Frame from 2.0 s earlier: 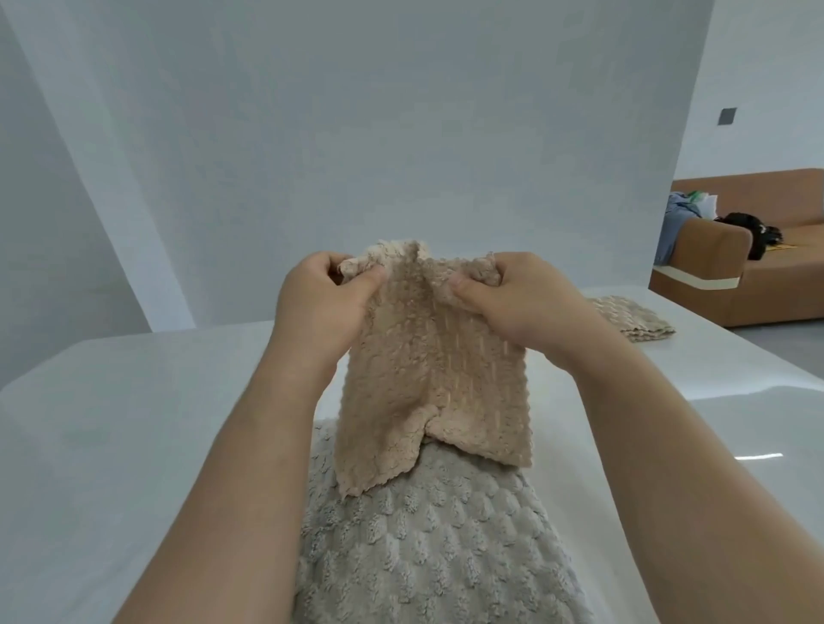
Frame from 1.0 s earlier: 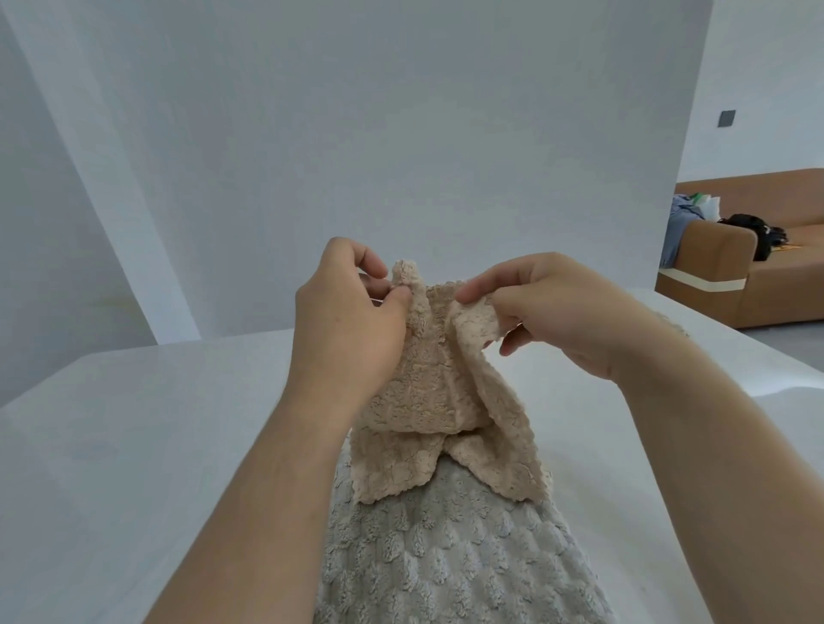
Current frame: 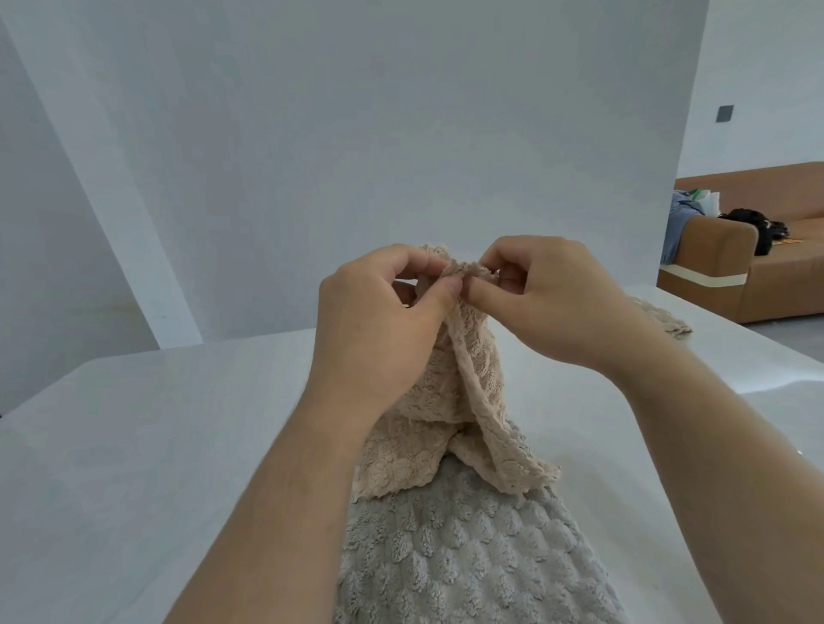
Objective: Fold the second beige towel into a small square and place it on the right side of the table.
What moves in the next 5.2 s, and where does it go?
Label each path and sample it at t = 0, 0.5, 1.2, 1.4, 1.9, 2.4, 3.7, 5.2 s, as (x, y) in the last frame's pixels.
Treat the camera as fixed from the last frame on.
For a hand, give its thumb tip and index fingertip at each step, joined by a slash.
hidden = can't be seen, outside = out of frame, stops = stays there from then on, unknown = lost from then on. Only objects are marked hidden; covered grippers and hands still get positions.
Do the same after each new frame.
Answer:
beige textured towel: (453, 380) (462, 381) (479, 379) (492, 366) (497, 344) (491, 327) (470, 330) (447, 368)
left hand: (459, 276)/(455, 266) (440, 256)/(419, 244) (483, 319)/(450, 293) (480, 334)/(482, 311) (462, 311)/(440, 354) (429, 333)/(444, 343) (375, 328)/(370, 295) (350, 376)/(351, 355)
right hand: (462, 280)/(485, 296) (459, 256)/(470, 245) (479, 249)/(480, 245) (500, 233)/(499, 233) (542, 215)/(545, 215) (565, 213)/(565, 213) (591, 263)/(573, 250) (533, 347)/(521, 328)

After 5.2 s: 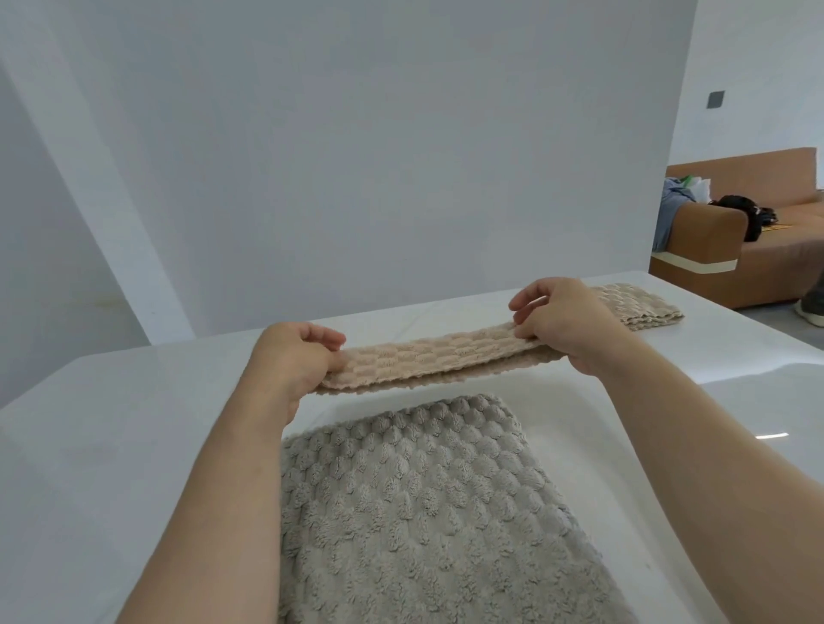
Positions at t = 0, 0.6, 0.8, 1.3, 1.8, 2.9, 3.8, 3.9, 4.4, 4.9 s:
beige textured towel: (440, 356) (440, 410) (439, 410) (433, 359) (436, 325) (431, 342) (436, 356) (437, 359) (434, 374) (408, 360)
left hand: (343, 367)/(343, 346) (346, 366)/(314, 385) (354, 373)/(327, 395) (337, 357)/(352, 327) (334, 329)/(333, 295) (323, 315)/(323, 307) (371, 305)/(354, 279) (377, 305)/(366, 279) (443, 290)/(440, 298) (399, 293)/(405, 290)
right hand: (526, 334)/(513, 315) (521, 342)/(542, 382) (512, 350)/(536, 388) (510, 327)/(494, 312) (521, 298)/(510, 265) (517, 292)/(511, 279) (491, 294)/(465, 300) (483, 302)/(458, 310) (446, 309)/(454, 316) (437, 351)/(484, 355)

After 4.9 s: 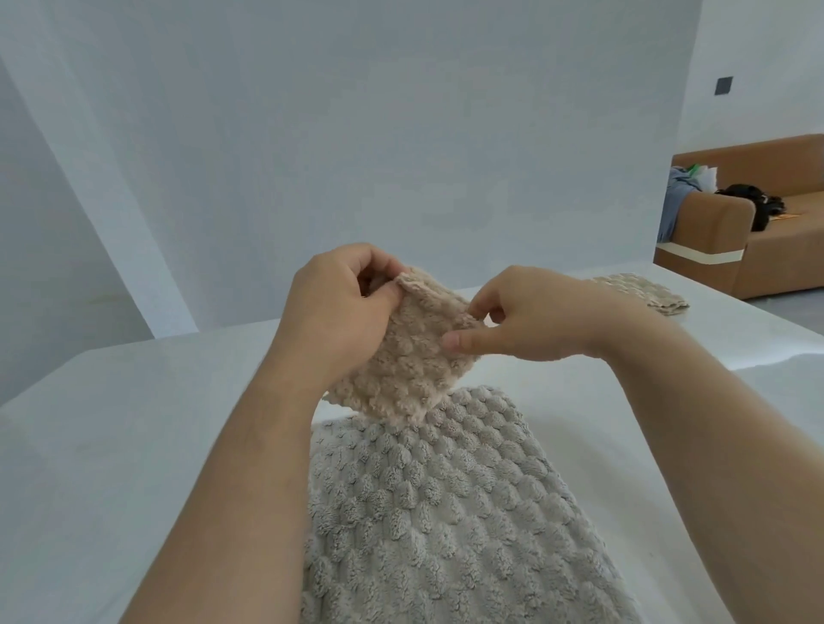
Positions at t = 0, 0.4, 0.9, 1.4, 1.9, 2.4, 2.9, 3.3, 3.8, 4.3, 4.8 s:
beige textured towel: (409, 350) (408, 375) (401, 364) (411, 360) (418, 378) (428, 370) (416, 357) (423, 359) (424, 332) (424, 329) (418, 335)
left hand: (400, 282)/(406, 279) (378, 280)/(391, 275) (350, 274)/(356, 261) (346, 317)/(373, 281) (412, 311)/(410, 314) (407, 316)/(395, 312) (397, 327)/(379, 303) (405, 323)/(398, 300) (393, 263)/(384, 281) (372, 258)/(370, 292) (368, 270)/(373, 308)
right hand: (438, 341)/(486, 345) (409, 368)/(445, 338) (412, 324)/(490, 333) (449, 327)/(458, 313) (451, 331)/(457, 317) (443, 313)/(468, 304) (447, 321)/(454, 284) (459, 314)/(456, 295) (451, 289)/(454, 270) (453, 253)/(457, 251) (443, 284)/(439, 316)

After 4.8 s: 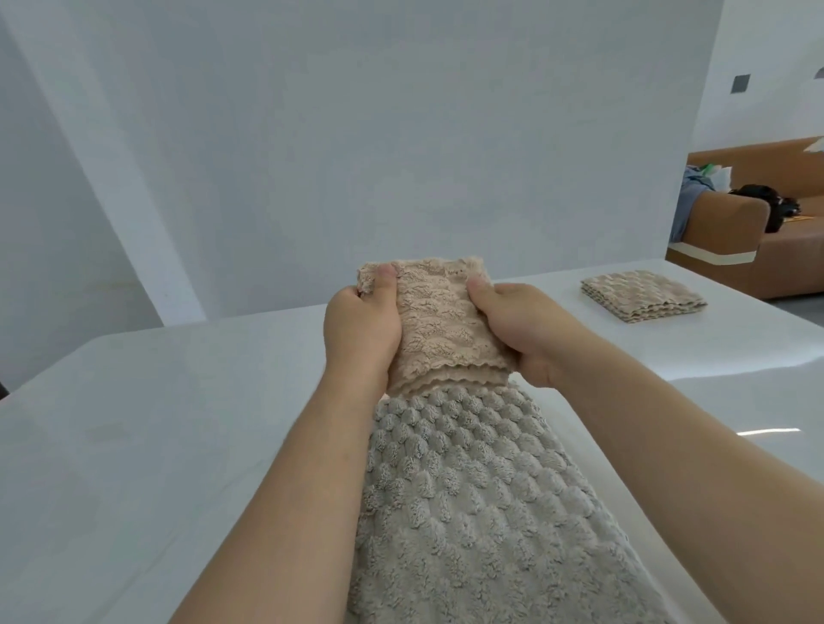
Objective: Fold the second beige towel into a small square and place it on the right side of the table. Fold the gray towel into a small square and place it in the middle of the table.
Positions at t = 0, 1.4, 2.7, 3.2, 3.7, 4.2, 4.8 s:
beige textured towel: (440, 324) (782, 427) (810, 439) (786, 408) stops
left hand: (389, 259)/(392, 298) (761, 382)/(724, 395) outside/(788, 389) outside/(752, 387) (492, 395)/(498, 395) (360, 382)/(373, 378) (392, 394)/(388, 375)
right hand: (463, 275)/(457, 308) outside outside outside/(795, 358) (591, 389)/(551, 395) (432, 380)/(419, 378) (459, 381)/(448, 376)

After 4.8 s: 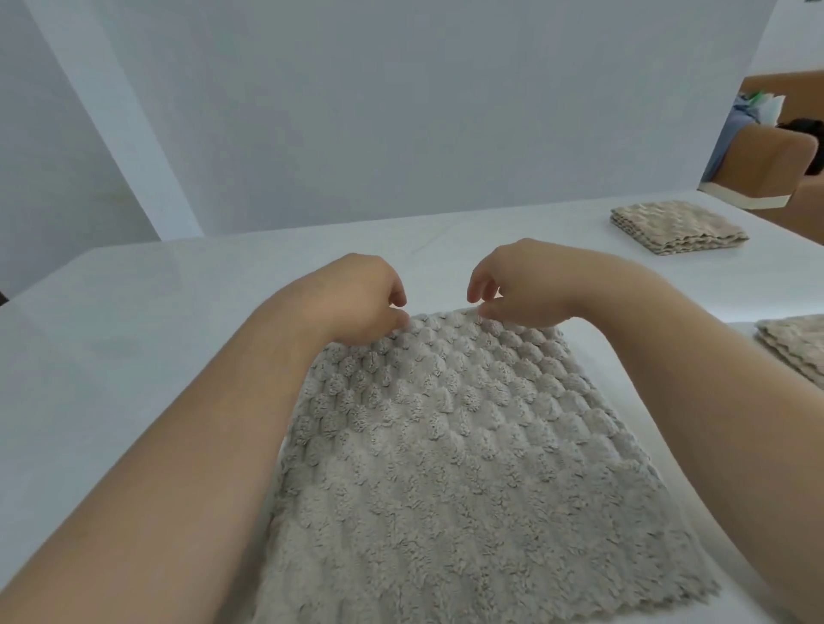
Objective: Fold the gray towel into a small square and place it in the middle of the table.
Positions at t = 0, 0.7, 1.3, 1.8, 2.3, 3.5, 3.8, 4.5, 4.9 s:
gray textured towel: (457, 450) (459, 446) (458, 451) (455, 445) (451, 379) (447, 298) (445, 306) (438, 323) (437, 311)
left hand: (409, 312)/(404, 294) (413, 316)/(399, 323) (416, 265)/(410, 285) (448, 243)/(432, 268) (452, 226)/(419, 201) (440, 286)/(432, 252) (426, 307)/(420, 275) (401, 307)/(382, 273) (426, 281)/(380, 246)
right hand: (480, 302)/(468, 297) (459, 304)/(442, 287) (436, 317)/(461, 314) (439, 298)/(473, 321) (460, 330)/(465, 320) (494, 300)/(494, 293) (463, 301)/(473, 278) (456, 302)/(498, 266) (460, 269)/(507, 231)

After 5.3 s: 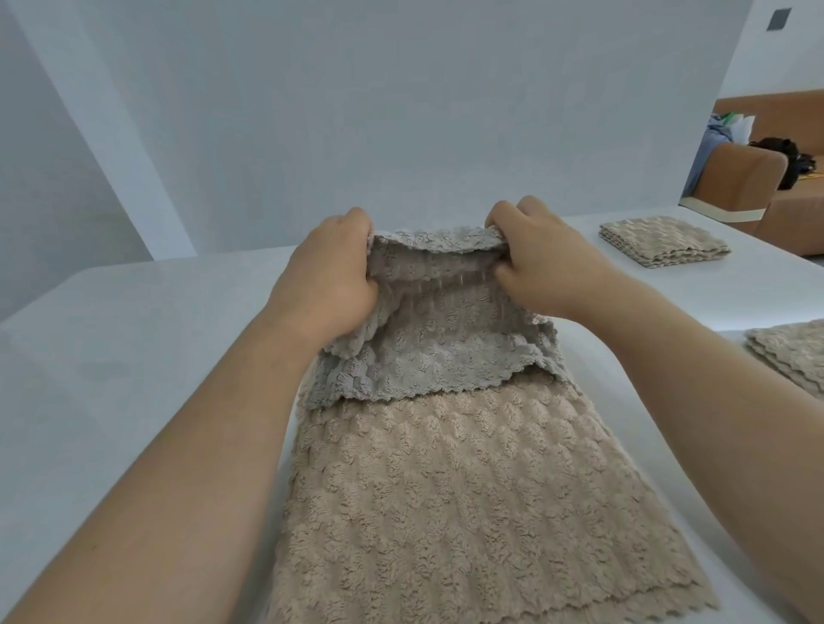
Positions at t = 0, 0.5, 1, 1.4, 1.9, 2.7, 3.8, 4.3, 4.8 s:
gray textured towel: (435, 322) (434, 330) (432, 319) (429, 325) (437, 351) (438, 352) (442, 352) (433, 354) (434, 358)
left hand: (360, 272)/(363, 255) (329, 288)/(349, 265) (321, 282)/(341, 266) (326, 274)/(351, 256) (325, 363)/(339, 342) (350, 382)/(352, 394) (420, 339)/(398, 326) (343, 328)/(337, 345) (355, 331)/(348, 340)
right hand: (502, 257)/(493, 230) (512, 252)/(503, 246) (540, 242)/(516, 231) (517, 251)/(511, 251) (547, 343)/(540, 336) (529, 360)/(543, 369) (471, 328)/(475, 327) (492, 301)/(517, 338) (512, 307)/(516, 318)

